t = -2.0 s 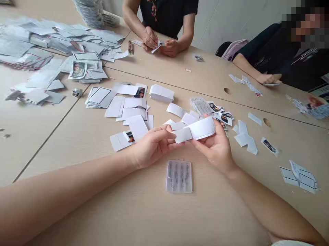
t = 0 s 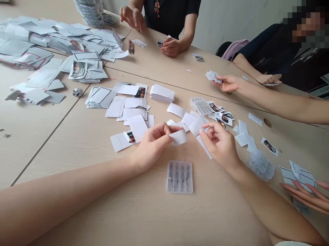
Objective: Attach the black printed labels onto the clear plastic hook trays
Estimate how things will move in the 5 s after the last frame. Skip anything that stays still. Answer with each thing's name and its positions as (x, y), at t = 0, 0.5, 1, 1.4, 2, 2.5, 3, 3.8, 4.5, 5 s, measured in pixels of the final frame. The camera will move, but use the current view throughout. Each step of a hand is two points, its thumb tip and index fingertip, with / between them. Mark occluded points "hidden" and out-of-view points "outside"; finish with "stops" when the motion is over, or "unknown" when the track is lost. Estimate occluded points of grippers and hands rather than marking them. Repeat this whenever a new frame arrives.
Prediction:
black printed label: (178, 137) (184, 144) (191, 142) (190, 145) (195, 146) (192, 147) (187, 165) stops
left hand: (176, 137)/(168, 141) (188, 156)/(186, 147) (183, 140)/(176, 144) (184, 142)/(174, 149) (185, 144)/(178, 151) (185, 147)/(177, 155) (179, 162)/(168, 174) (173, 167)/(165, 176) (175, 163)/(167, 173) (174, 162)/(167, 173)
right hand: (200, 134)/(201, 129) (186, 156)/(181, 134) (192, 157)/(185, 140) (193, 156)/(184, 155) (202, 149)/(205, 172) (200, 144)/(205, 157) (196, 167)/(205, 178) (194, 168)/(206, 179) (192, 168)/(203, 180) (191, 168)/(203, 179)

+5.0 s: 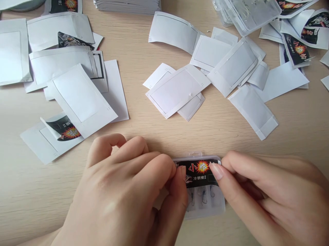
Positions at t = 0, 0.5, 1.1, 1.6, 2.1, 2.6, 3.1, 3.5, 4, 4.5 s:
black printed label: (199, 172) (199, 172) (195, 166) (195, 165) (199, 183) (205, 190) (214, 192) hidden hidden hidden
clear plastic tray with gold hooks: (251, 12) (251, 12) (251, 12) (251, 12) (251, 12) (251, 12) (251, 12) (239, 10) (227, 7) outside
left hand: (175, 168)/(158, 204) (177, 164)/(160, 208) (175, 166)/(157, 196) (174, 173)/(157, 165) (185, 197)/(149, 217) unknown
right hand: (215, 173)/(244, 199) (216, 170)/(244, 199) (212, 163)/(246, 190) (216, 166)/(216, 158) unknown

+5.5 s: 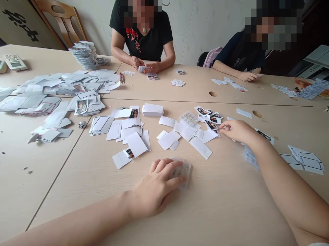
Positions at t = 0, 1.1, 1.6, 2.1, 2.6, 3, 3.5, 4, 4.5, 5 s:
clear plastic tray with gold hooks: (180, 174) (180, 173) (180, 174) (180, 173) (179, 182) stops
black printed label: hidden (199, 122) (199, 120) (205, 110) (166, 153) (164, 150) (171, 158) (172, 161) (174, 165) (172, 174)
white label backing paper: hidden (199, 123) (200, 121) (205, 110) (166, 152) (164, 149) (171, 157) (174, 158) (176, 168) (178, 174)
black label on white backing sheet: hidden (212, 118) (216, 114) (222, 106) (185, 140) (193, 125) (192, 129) stops
left hand: (165, 191)/(187, 182) (167, 189)/(187, 183) (167, 188)/(187, 183) (168, 187)/(186, 183) (168, 158)/(173, 160) (166, 152)/(168, 161) (172, 162)/(172, 168) (174, 172)/(168, 172) (175, 172)/(168, 178) (173, 172)/(169, 181)
right hand: (222, 131)/(220, 130) (221, 117)/(216, 115) (226, 110)/(220, 107) (231, 103)/(230, 99) (195, 138)/(189, 128) (199, 127)/(199, 115) (176, 159)/(179, 168) (176, 173)/(177, 177) (180, 174)/(183, 181) (181, 174)/(188, 180)

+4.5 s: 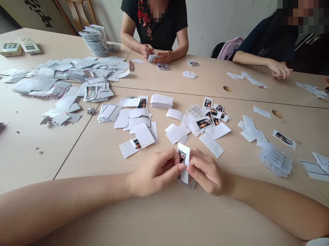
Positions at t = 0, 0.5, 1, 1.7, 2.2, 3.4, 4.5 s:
black printed label: (182, 159) (179, 168) (178, 166) (178, 161) (177, 158) (176, 151) (177, 147)
white label backing paper: (184, 162) (186, 168) (187, 165) (187, 159) (187, 157) (188, 150) (192, 146)
left hand: (184, 166)/(174, 171) (181, 166)/(176, 175) (182, 158)/(175, 167) (181, 152)/(173, 160) (179, 149)/(173, 158) (173, 144)/(168, 154) (173, 143)/(171, 152)
right hand: (189, 169)/(191, 177) (190, 168)/(196, 176) (189, 161)/(197, 172) (189, 157)/(194, 168) (190, 153)/(195, 164) (193, 146)/(197, 157) (195, 141)/(199, 150)

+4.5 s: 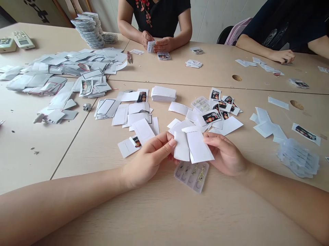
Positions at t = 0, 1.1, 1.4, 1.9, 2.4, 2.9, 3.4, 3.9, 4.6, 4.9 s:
clear plastic tray with gold hooks: (191, 175) (191, 175) (191, 175) (191, 175) (196, 170) (186, 175) stops
black printed label: (181, 146) (177, 152) (178, 151) (181, 156) (209, 116) (200, 137) (192, 148) (190, 149) (189, 155) (188, 155)
white label backing paper: (198, 145) (205, 142) (210, 117) (214, 116) stops
left hand: (176, 141)/(174, 152) (177, 142)/(172, 152) (177, 141)/(173, 151) (179, 146)/(176, 158) (191, 200)/(198, 185) (185, 172)/(182, 174) (176, 144)/(175, 161) (182, 150)/(176, 163) (178, 155)/(172, 172) (178, 155)/(170, 171)
right hand: (201, 138)/(207, 150) (206, 135)/(212, 144) (206, 126)/(203, 113) (200, 157)/(185, 146) (214, 142)/(201, 124) (222, 151)/(204, 150) (222, 169)/(195, 165) (199, 156)/(187, 165) (199, 152)/(209, 164) (198, 152)/(208, 165)

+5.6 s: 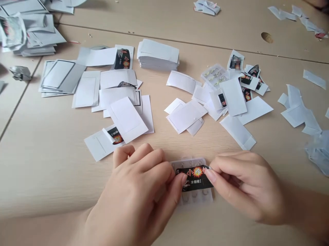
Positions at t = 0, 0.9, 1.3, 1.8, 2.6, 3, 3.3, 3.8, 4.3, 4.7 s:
clear plastic tray with gold hooks: (191, 183) (191, 183) (191, 183) (191, 183) (192, 182) (192, 180) (196, 187) (201, 200) (202, 194) (199, 181)
black printed label: (194, 178) (191, 171) (191, 171) (190, 169) (189, 168) (190, 168) (197, 179) (205, 188) (208, 181) (204, 164)
left hand: (177, 177)/(162, 198) (175, 168)/(164, 187) (173, 166)/(164, 186) (177, 160)/(165, 185) (180, 169)/(160, 186) (176, 168)/(165, 167) (179, 171)/(170, 187) (186, 171)/(178, 192) (185, 170)/(181, 187) (183, 167)/(189, 158)
right hand: (209, 176)/(236, 191) (205, 167)/(225, 184) (206, 167)/(225, 186) (206, 168)/(225, 185) (207, 170)/(223, 179) (207, 167)/(207, 167) (212, 171)/(219, 178) (202, 167)/(198, 181) (197, 200)/(200, 188) (200, 185)/(187, 172)

